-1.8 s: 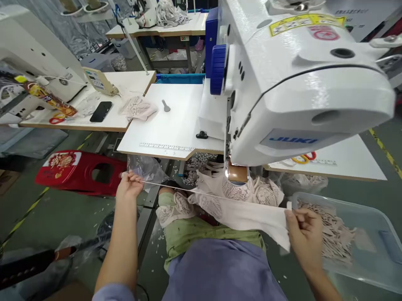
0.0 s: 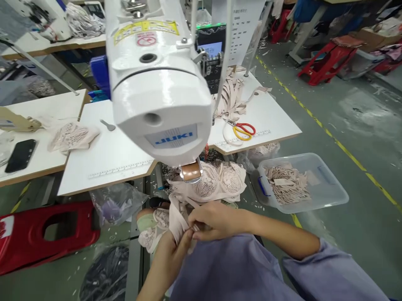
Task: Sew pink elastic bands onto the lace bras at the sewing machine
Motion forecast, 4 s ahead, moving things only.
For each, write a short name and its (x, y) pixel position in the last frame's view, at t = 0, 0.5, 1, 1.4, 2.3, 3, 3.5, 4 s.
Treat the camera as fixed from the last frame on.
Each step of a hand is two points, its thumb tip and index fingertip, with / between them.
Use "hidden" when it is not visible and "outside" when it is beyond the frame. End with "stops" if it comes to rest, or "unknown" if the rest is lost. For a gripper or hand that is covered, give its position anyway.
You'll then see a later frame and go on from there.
pale pink lace bra: (182, 209) (173, 205) (177, 203) (178, 198) (186, 197) (188, 196) (172, 184) (185, 183)
left hand: (196, 229)/(195, 232) (180, 208)/(183, 203) (191, 214)/(196, 215) (192, 210)/(195, 214) (198, 205)/(198, 211) (192, 206)/(191, 199) (193, 210)/(188, 182) (188, 191)/(196, 173)
right hand: (194, 235)/(192, 233) (190, 210)/(184, 212) (197, 210)/(197, 216) (197, 209)/(199, 213) (203, 204)/(200, 198) (206, 199)/(205, 200) (200, 171)/(208, 168) (197, 171)/(195, 170)

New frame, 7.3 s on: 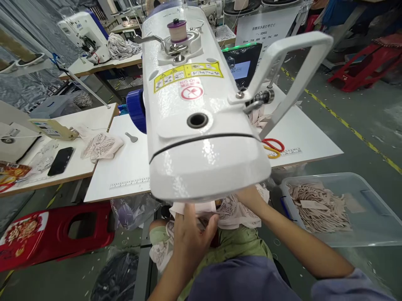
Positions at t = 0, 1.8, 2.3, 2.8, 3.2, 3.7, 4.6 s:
pale pink lace bra: (204, 208) (219, 210) (222, 212) (224, 215) (225, 218) (205, 219) (193, 218)
red and yellow scissors: (271, 147) (271, 147) (281, 143) (271, 148) (291, 180) (238, 246) (226, 246)
left hand: (211, 213)/(196, 194) (215, 226)/(211, 228) unknown
right hand: (221, 176)/(218, 168) (213, 224)/(210, 218) (258, 148)/(252, 147) (269, 148)/(267, 143) (287, 183)/(285, 176) (244, 250)/(234, 234) (233, 250)/(223, 231)

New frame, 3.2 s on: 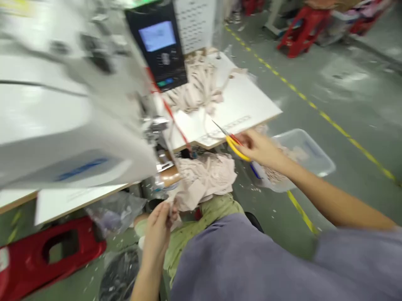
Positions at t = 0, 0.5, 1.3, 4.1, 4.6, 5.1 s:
pale pink lace bra: (185, 192) (156, 204) (141, 208) (168, 194) (170, 193) (156, 191)
red and yellow scissors: (234, 143) (197, 211) (186, 215) hidden hidden (202, 108)
left hand: (175, 202)/(174, 207) (170, 200)/(176, 211) (161, 206)/(168, 215) (178, 195)/(168, 178) (178, 195)/(166, 175) (174, 197)/(165, 180)
right hand: (233, 147)/(233, 142) (205, 213)/(197, 203) (196, 216)/(188, 204) unknown

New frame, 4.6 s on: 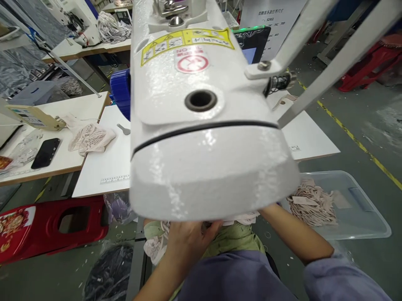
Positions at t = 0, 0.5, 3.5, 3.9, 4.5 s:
pale pink lace bra: (223, 221) (204, 213) (201, 209) (210, 201) (210, 201)
pale pink lace bra: (157, 244) (157, 244) (151, 249) outside (250, 239)
left hand: (215, 219)/(208, 192) (213, 220)/(206, 197) (158, 246)/(158, 265) (228, 239)/(223, 244) (235, 227)/(229, 220)

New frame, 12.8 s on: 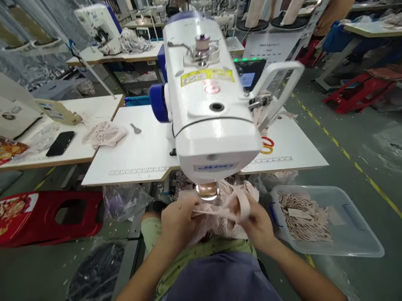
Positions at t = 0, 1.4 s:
pale pink lace bra: (210, 219) (225, 225)
pink elastic band: (237, 203) (287, 206)
left hand: (201, 203)/(198, 205) (181, 211)/(181, 208)

